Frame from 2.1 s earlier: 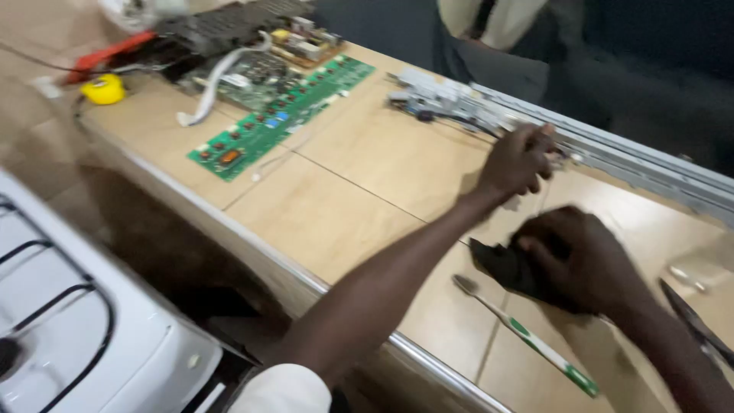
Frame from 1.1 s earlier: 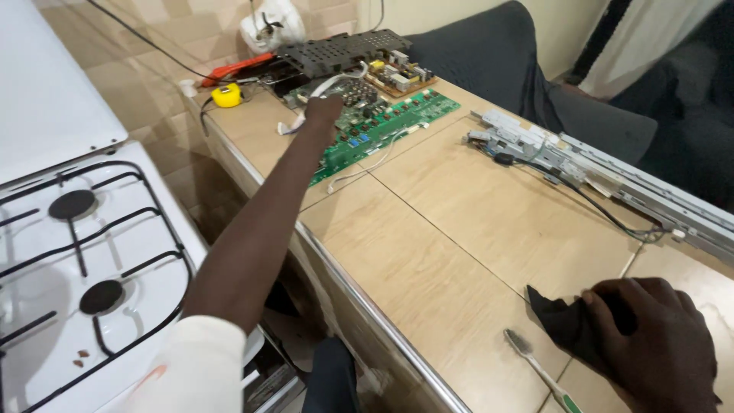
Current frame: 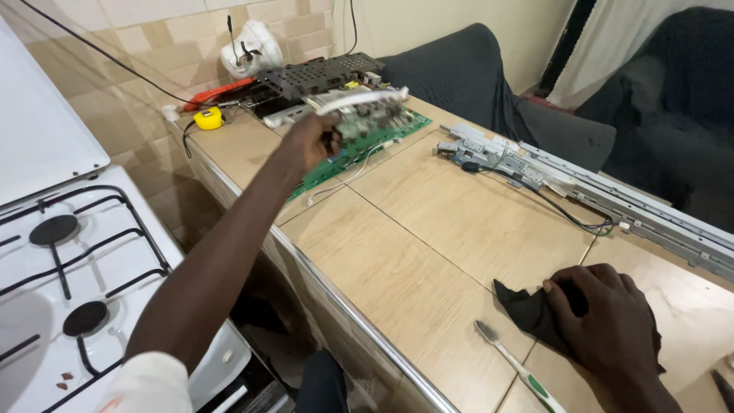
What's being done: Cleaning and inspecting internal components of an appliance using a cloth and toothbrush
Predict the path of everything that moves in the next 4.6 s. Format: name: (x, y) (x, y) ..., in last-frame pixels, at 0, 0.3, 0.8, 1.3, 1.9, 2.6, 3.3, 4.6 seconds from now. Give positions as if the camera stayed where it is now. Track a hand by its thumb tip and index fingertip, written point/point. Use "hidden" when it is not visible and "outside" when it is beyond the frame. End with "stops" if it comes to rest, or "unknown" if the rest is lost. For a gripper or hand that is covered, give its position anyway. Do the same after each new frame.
square green circuit board: (367, 117) (408, 177) (425, 209) stops
white ribbon cable: (350, 101) (390, 163) (409, 197) (401, 200) (401, 200) (401, 200) (401, 200) (398, 169)
short slotted metal bracket: (287, 116) (287, 116) (287, 116) (287, 116) (300, 107) (326, 98) (510, 290) (494, 277)
left hand: (336, 119)/(340, 120) (378, 183)/(384, 183) (396, 212)/(387, 225) (387, 199)/(371, 219) (282, 125)/(266, 109) (291, 122)/(287, 118) (439, 296)/(436, 279) (396, 174)/(390, 172)
right hand: (550, 288)/(552, 284) (548, 287)/(551, 282) (547, 287)/(550, 283) (547, 288)/(549, 283) (546, 283)/(551, 281) (546, 283)/(550, 279) (581, 290)/(581, 286) (579, 288)/(579, 285)

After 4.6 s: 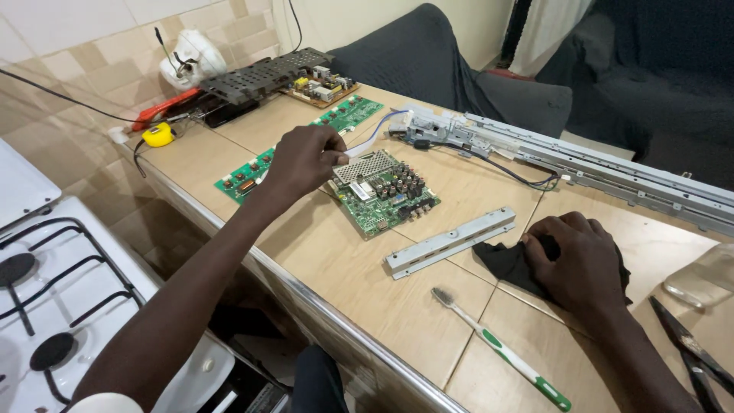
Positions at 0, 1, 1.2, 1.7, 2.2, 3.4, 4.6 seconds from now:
white ribbon cable: (347, 154) (303, 132) (303, 131) (309, 127) (299, 127) (293, 162) (293, 162)
short slotted metal bracket: (450, 243) (450, 243) (450, 243) (450, 243) (450, 243) (463, 234) (504, 167)
left hand: (347, 159)/(341, 157) (311, 116)/(310, 118) (311, 116)/(299, 124) (312, 109)/(300, 112) (312, 117)/(307, 125) (443, 252)/(426, 230) (504, 152)/(522, 168)

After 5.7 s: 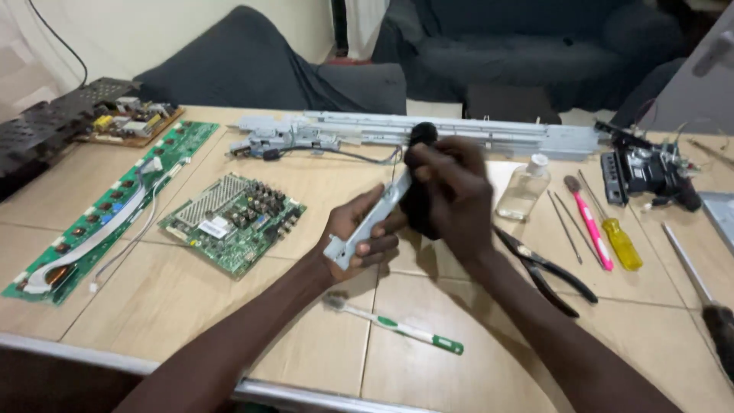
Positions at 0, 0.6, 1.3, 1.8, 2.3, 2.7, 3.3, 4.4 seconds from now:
short slotted metal bracket: (373, 216) (369, 215) (385, 210) (387, 204) (385, 195) (398, 206) (401, 211) (388, 200)
black cloth: (422, 189) (422, 188) (447, 154) (448, 190) (459, 191) (447, 185) (467, 217) (440, 207)
left hand: (381, 187)/(388, 216) (377, 182)/(390, 204) (397, 203)/(410, 186) (395, 204)/(409, 187) (402, 213)/(391, 159) (409, 232)/(413, 163) (401, 236)/(405, 162) (393, 227)/(396, 155)
right hand: (422, 170)/(416, 146) (423, 167)/(416, 153) (435, 165)/(428, 158) (444, 144)/(438, 140) (462, 144)/(459, 136) (432, 157)/(432, 141) (431, 193)/(432, 159) (444, 158)/(454, 154)

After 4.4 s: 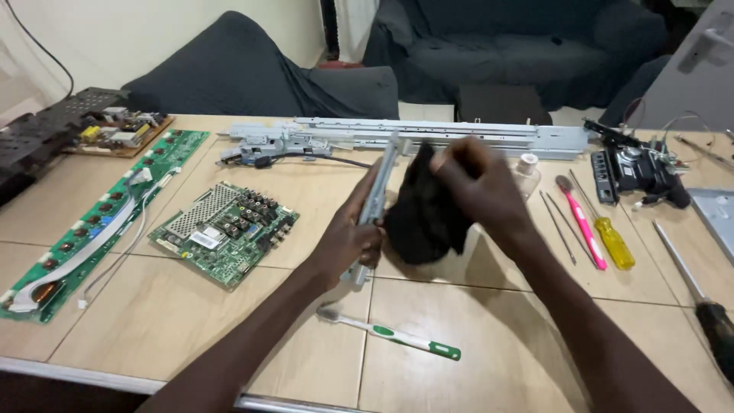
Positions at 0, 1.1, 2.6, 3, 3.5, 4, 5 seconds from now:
short slotted metal bracket: (376, 206) (373, 202) (405, 203) (405, 207) (410, 205) (415, 201) (400, 198)
black cloth: (427, 212) (434, 230) (455, 218) (434, 230) (439, 232) (434, 233) (424, 234)
clear plastic bottle with white cap: (523, 179) (647, 175) (639, 202) stops
left hand: (381, 233)/(383, 161) (378, 237)/(380, 156) (412, 193)/(415, 201) (411, 196)/(415, 195) (414, 201)/(419, 205) (419, 202)/(418, 203) (404, 191)/(407, 192)
right hand: (429, 164)/(439, 159) (632, 175)/(658, 147) (505, 156)/(504, 180) (427, 157)/(432, 150) (444, 152)/(448, 150) (445, 139)/(452, 145) (415, 167)/(420, 157)

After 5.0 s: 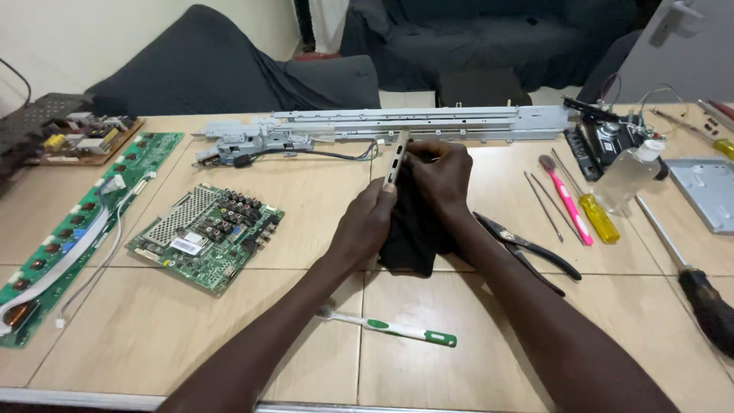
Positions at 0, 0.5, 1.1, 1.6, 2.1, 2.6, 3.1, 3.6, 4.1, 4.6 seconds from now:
short slotted metal bracket: (388, 189) (370, 185) (358, 181) (301, 149) (299, 159) (299, 149) (294, 148) (298, 148) (306, 159) (312, 163)
black cloth: (414, 224) (429, 200) (393, 241) (386, 272) (381, 267) (372, 267) (387, 266) (428, 216) (424, 244) (431, 241)
left hand: (391, 182)/(394, 182) (367, 174)/(371, 157) (356, 167)/(358, 154) (287, 144)/(285, 130) (290, 159)/(301, 149) (299, 155)/(299, 135) (284, 135)/(303, 136) (282, 146)/(300, 145) (296, 157)/(309, 150) (299, 158)/(318, 161)
right hand: (401, 156)/(404, 146) (428, 121)/(431, 109) (365, 181)/(367, 180) (352, 253)/(349, 254) (339, 213)/(344, 195) (340, 203)/(349, 208) (350, 251)/(340, 243) (459, 97)/(465, 114) (346, 220)/(341, 205) (357, 222)/(354, 215)

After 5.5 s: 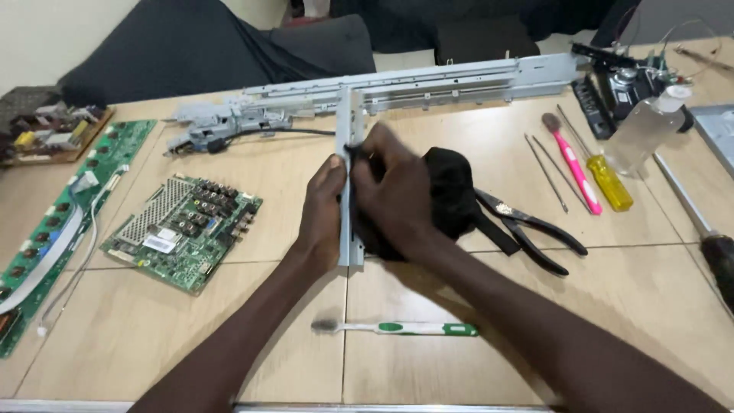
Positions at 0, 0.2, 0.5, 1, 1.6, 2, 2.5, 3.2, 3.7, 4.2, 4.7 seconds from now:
short slotted metal bracket: (350, 176) (364, 184) (350, 182) (360, 180) (360, 182) (354, 182) (352, 187) (352, 202) (358, 202) (348, 194) (359, 176)
black cloth: (436, 206) (416, 208) (433, 209) (413, 204) (410, 192) (431, 205) (418, 214) (414, 237) (399, 204) (393, 232) (405, 231)
left hand: (341, 159)/(358, 164) (358, 169)/(375, 183) (346, 161)/(360, 178) (357, 158)/(372, 174) (351, 161)/(364, 153) (350, 160)/(374, 159) (352, 160)/(378, 176) (339, 169)/(370, 186) (356, 171)/(376, 174) (336, 180)/(357, 180) (355, 172)/(372, 181)
right hand: (360, 159)/(363, 159) (387, 104)/(392, 95) (359, 164)/(360, 160) (401, 108)/(408, 96) (401, 82)/(399, 59) (361, 198)/(357, 156) (372, 174)/(377, 134) (348, 168)/(351, 168) (297, 133)/(334, 102) (297, 164)/(335, 131) (283, 182)/(332, 148)

